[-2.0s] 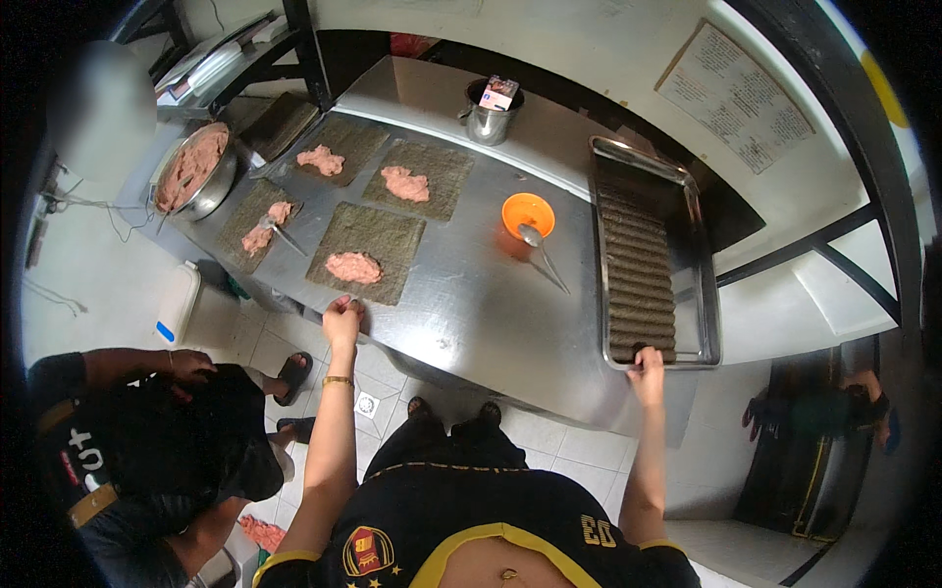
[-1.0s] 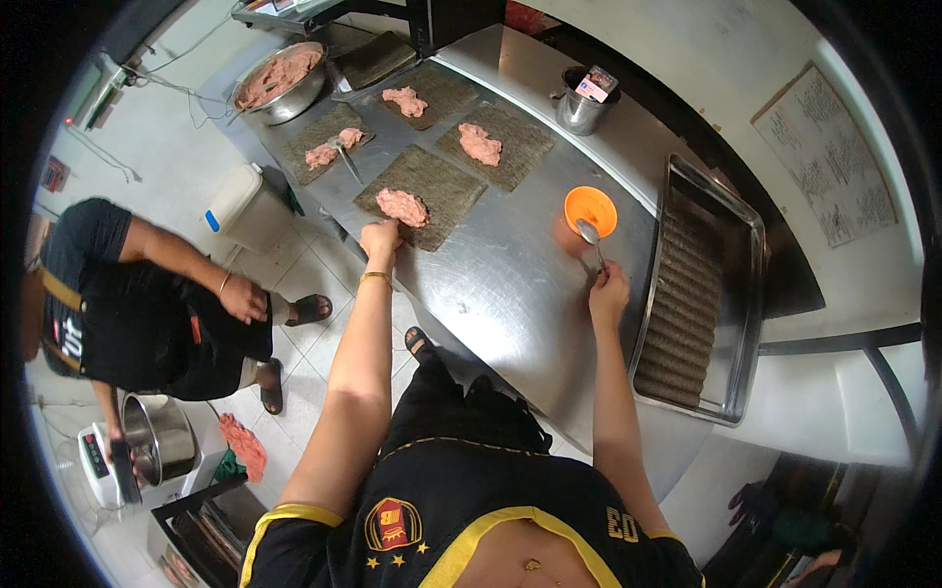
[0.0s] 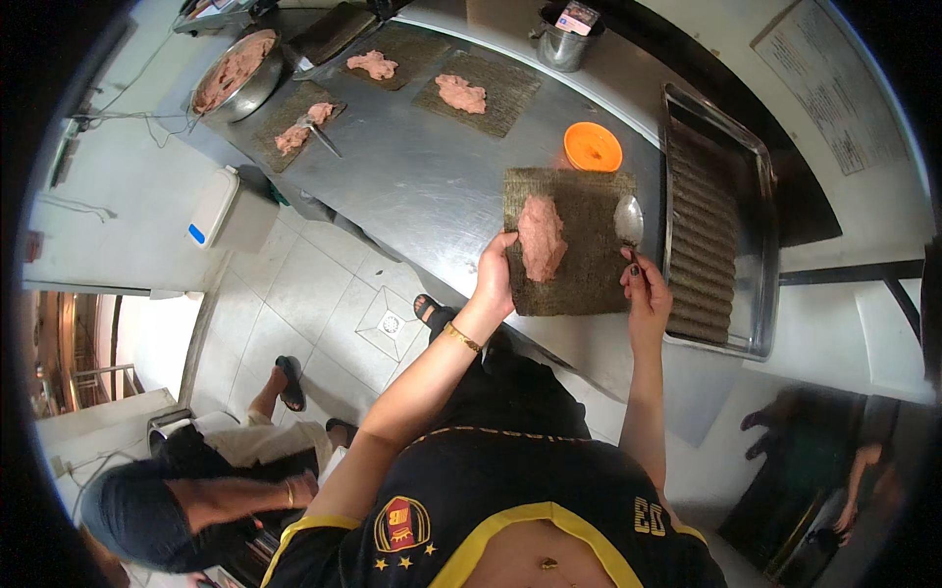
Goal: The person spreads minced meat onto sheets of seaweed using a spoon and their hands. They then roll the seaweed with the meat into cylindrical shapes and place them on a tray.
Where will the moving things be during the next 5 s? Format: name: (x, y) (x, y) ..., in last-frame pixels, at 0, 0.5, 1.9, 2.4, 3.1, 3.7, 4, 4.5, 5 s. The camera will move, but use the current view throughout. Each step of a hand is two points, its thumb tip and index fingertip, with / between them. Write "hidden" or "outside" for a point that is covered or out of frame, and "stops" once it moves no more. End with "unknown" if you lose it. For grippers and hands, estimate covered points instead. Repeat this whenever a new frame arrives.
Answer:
seaweed sheet topped with minced meat: (568, 241) (555, 264) stops
metal spoon: (630, 240) (591, 253) (560, 273) (551, 242) (545, 234) (551, 267) (541, 285) (537, 315) (537, 296)
left hand: (513, 234)/(533, 224) (505, 261)/(506, 233) (585, 362)/(578, 305) (586, 364)/(580, 304) (584, 364)/(580, 305) (497, 317)/(493, 299) (488, 309)/(484, 296) (486, 310)/(482, 287) (486, 310)/(483, 288)
right hand: (631, 272)/(624, 254) (598, 283)/(592, 269) (586, 301)/(574, 274) (581, 261)/(563, 238) (574, 251)/(557, 229) (582, 283)/(569, 267) (567, 310)/(555, 290) (562, 341)/(553, 320) (567, 308)/(552, 293)

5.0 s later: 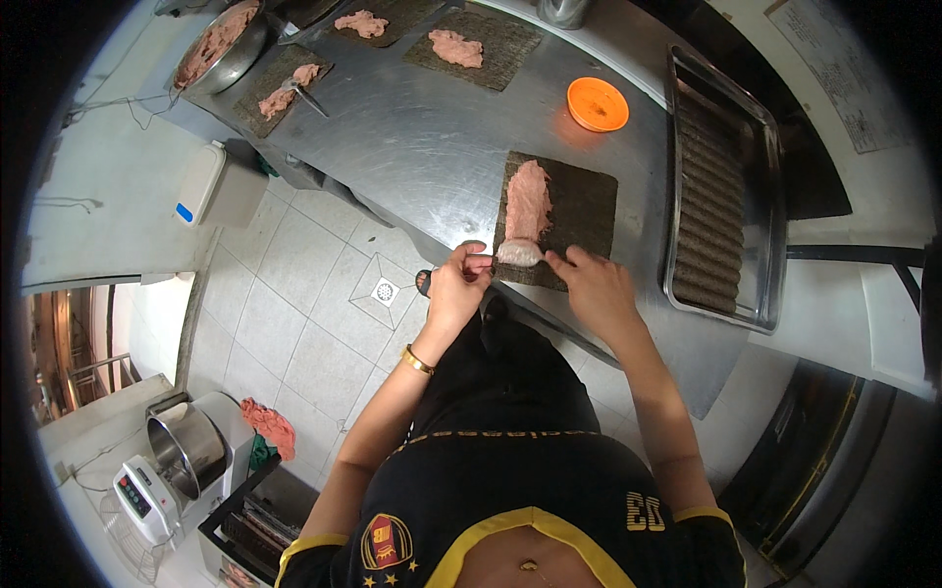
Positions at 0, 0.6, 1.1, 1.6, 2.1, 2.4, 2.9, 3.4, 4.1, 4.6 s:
metal spoon: (539, 257) (538, 246) (561, 198) (553, 194) (553, 174) (557, 200) (550, 172) (577, 172) (545, 235) (541, 241)
left hand: (484, 272)/(481, 249) (479, 267)/(481, 240) (485, 216)/(488, 200) (490, 200)/(490, 186) (491, 198)/(491, 182) (491, 196)/(491, 181) (492, 193)/(491, 178) (490, 195)/(493, 183) (476, 239)/(485, 232) (478, 245)/(487, 235)
right hand: (572, 269)/(556, 253) (578, 258)/(556, 249) (595, 213)/(576, 197) (582, 208)/(564, 194) (580, 191)/(565, 180) (585, 206)/(568, 198) (578, 185)/(563, 174) (607, 179)/(594, 170) (570, 252)/(557, 235) (574, 261)/(560, 248)

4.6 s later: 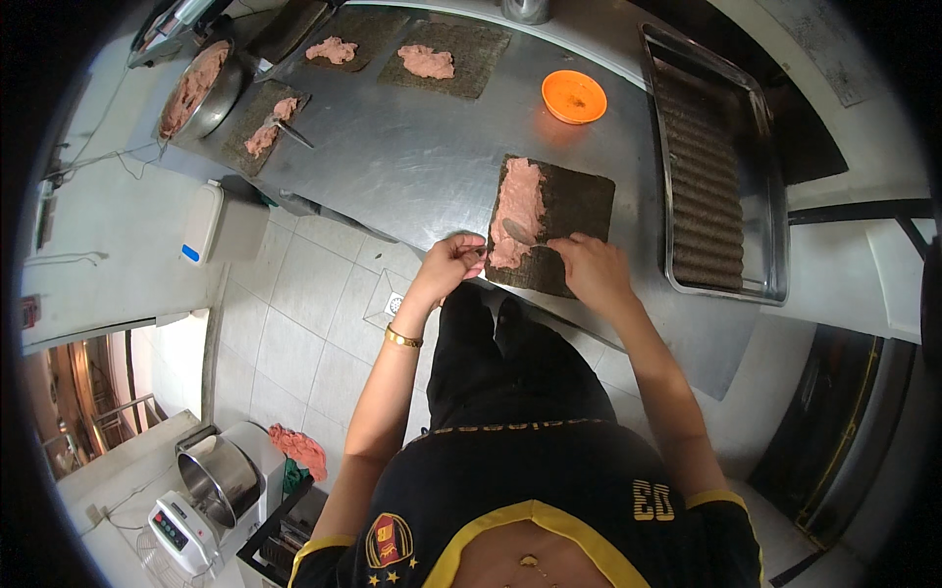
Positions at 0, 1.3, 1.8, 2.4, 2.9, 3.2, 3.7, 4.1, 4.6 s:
metal spoon: (536, 243) (545, 251) (542, 254) (550, 211) (532, 250) (548, 202) (541, 174) (553, 168) (556, 164)
left hand: (476, 254)/(484, 243) (476, 261)/(483, 248) (477, 236)/(482, 228) (485, 275)/(485, 253) (483, 280)/(487, 249) (484, 282)/(489, 253) (482, 209)/(489, 198) (489, 186)/(493, 193) (495, 175)/(492, 179)
right hand: (570, 258)/(555, 247) (571, 269)/(557, 252) (576, 250)/(562, 247) (573, 224)/(561, 211) (567, 254)/(550, 251) (584, 208)/(567, 201) (566, 184)/(557, 176) (581, 178)/(567, 170) (587, 170)/(574, 164)

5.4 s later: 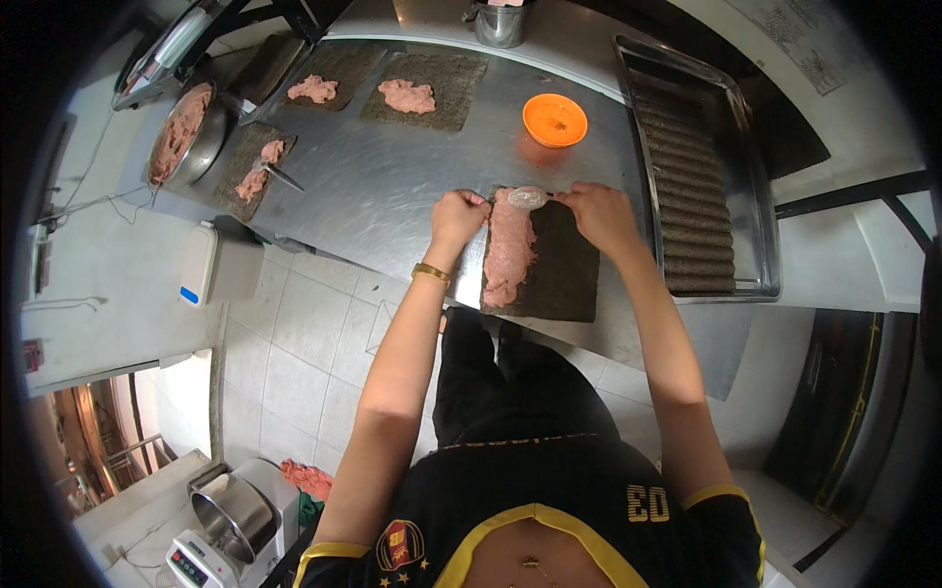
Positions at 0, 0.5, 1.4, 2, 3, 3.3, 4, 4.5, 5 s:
metal spoon: (546, 197) (546, 187) (557, 216) (545, 276) (521, 309) (531, 303) (538, 257) (557, 242) (551, 195)
left hand: (484, 207)/(482, 210) (485, 207)/(482, 210) (485, 205)/(484, 209) (494, 205)/(493, 210) (474, 250)/(484, 249) (474, 241)/(484, 242) (478, 248)/(486, 240) (478, 252)/(481, 239) (482, 257)/(485, 243)
right hand: (575, 204)/(559, 195) (577, 182)/(562, 179) (588, 229)/(577, 221) (570, 311)/(559, 283) (548, 333)/(539, 311) (560, 328)/(548, 307) (570, 280)/(556, 260) (586, 260)/(572, 243) (582, 203)/(567, 191)

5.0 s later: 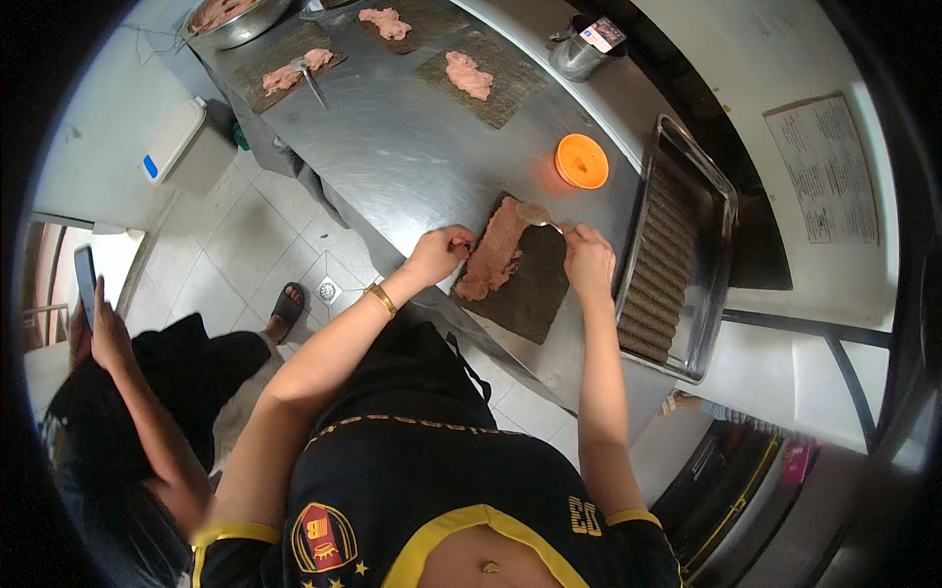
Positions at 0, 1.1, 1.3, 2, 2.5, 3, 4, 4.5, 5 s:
metal spoon: (549, 222) (524, 247) (541, 224) (553, 210) (539, 251) (496, 311) (516, 289) (511, 278) (523, 258)
left hand: (463, 249)/(470, 237) (466, 254)/(472, 242) (465, 256)/(471, 244) (465, 256)/(472, 244) (463, 251)/(470, 242) (463, 245)/(470, 241) (446, 268)/(458, 266) (461, 254)/(469, 233) (461, 240)/(471, 231)
right hand: (572, 240)/(564, 224) (562, 252)/(545, 242) (574, 242)/(560, 230) (583, 211)/(570, 205) (563, 275)/(557, 260) (518, 341)/(513, 328) (540, 316)/(529, 296) (536, 304)/(524, 286) (550, 286)/(533, 262)

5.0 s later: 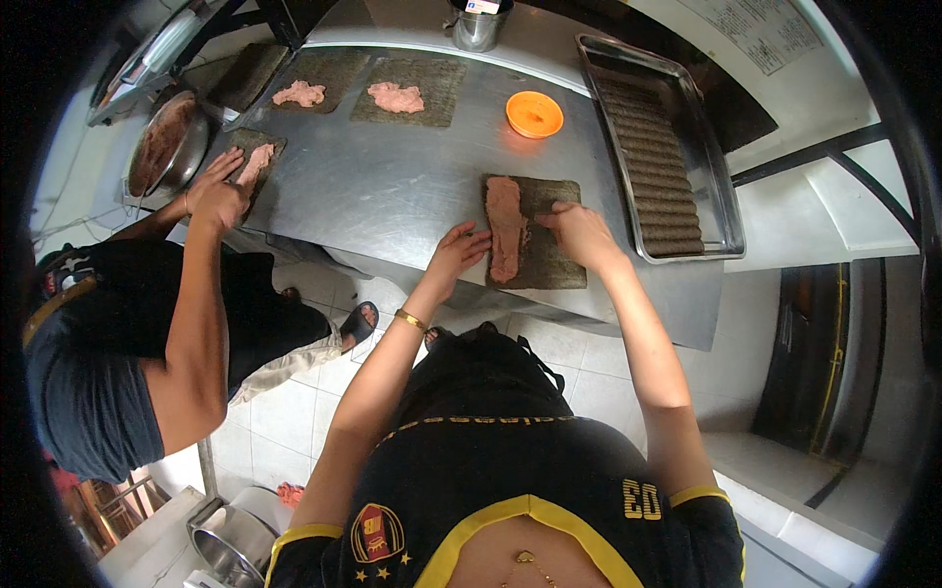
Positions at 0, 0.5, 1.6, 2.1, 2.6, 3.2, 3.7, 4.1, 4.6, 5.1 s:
metal spoon: (530, 222) (538, 251) (530, 268) (534, 264) (538, 274) (541, 290) (538, 274) (557, 281) (525, 290) (536, 251)
left hand: (470, 235)/(475, 224) (468, 240)/(476, 232) (468, 258)/(477, 251) (472, 270)/(479, 256) (477, 277)/(481, 261) (485, 280)/(481, 260) (480, 281)/(478, 263) stops
right hand: (565, 234)/(540, 221) (577, 261)/(553, 248) (562, 279)/(549, 269) (564, 278)/(552, 267) (567, 289)/(556, 277) (566, 303)/(556, 297) (562, 283)/(551, 276) (583, 289)/(570, 279) (554, 307)/(541, 297) (562, 265)/(550, 254)

